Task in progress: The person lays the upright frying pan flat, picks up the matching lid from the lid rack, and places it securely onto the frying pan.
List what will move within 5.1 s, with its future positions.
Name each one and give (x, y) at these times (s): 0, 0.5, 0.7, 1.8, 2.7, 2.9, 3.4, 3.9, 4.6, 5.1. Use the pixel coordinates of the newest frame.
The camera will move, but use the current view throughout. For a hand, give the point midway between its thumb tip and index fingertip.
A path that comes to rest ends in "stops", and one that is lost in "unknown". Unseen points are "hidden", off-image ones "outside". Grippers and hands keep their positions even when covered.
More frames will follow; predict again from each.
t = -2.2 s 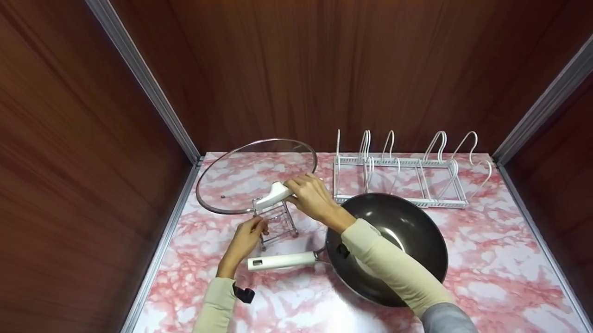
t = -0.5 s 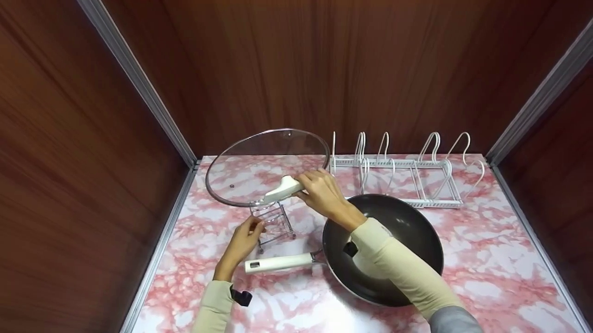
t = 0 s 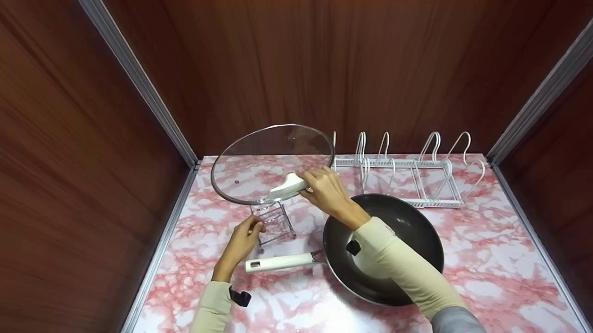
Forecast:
glass lid with white handle: (272, 165) (277, 160) (280, 158) (287, 161) (296, 167) (298, 170) (302, 175) (307, 180) (314, 187) (318, 191)
right hand: (304, 180) (310, 179) (312, 177) (318, 179) (327, 183) (328, 184) (333, 188) (338, 191) (343, 195) (350, 199)

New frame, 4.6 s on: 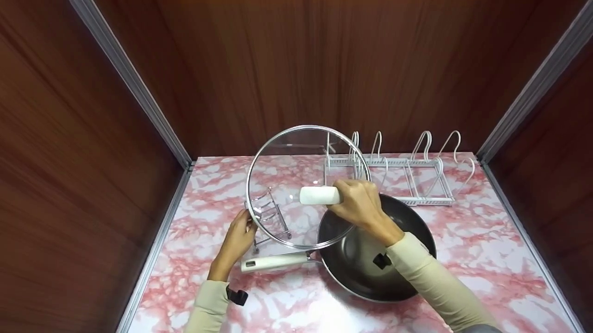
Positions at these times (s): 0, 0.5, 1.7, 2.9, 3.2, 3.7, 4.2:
glass lid with white handle: (309, 187) (312, 191) (325, 202) (339, 206) (343, 207) (351, 212) (357, 218)
left hand: (264, 214) (266, 216) (282, 237) (288, 263) (286, 264) stops
right hand: (338, 194) (344, 198) (354, 205) (367, 211) (372, 213) (377, 217) (384, 220)

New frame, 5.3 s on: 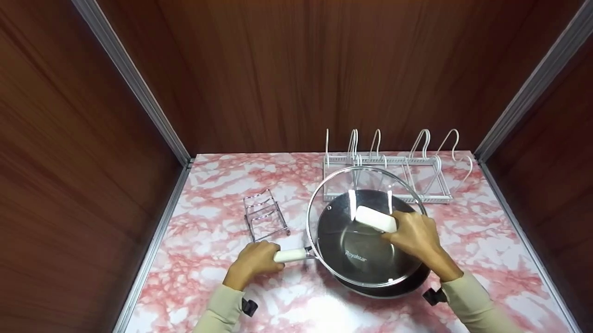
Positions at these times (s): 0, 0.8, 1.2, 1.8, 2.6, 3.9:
glass lid with white handle: (367, 227) (372, 233) (374, 236) (373, 240) stops
right hand: (393, 227) (396, 230) (398, 233) (399, 238) (398, 241) (395, 235)

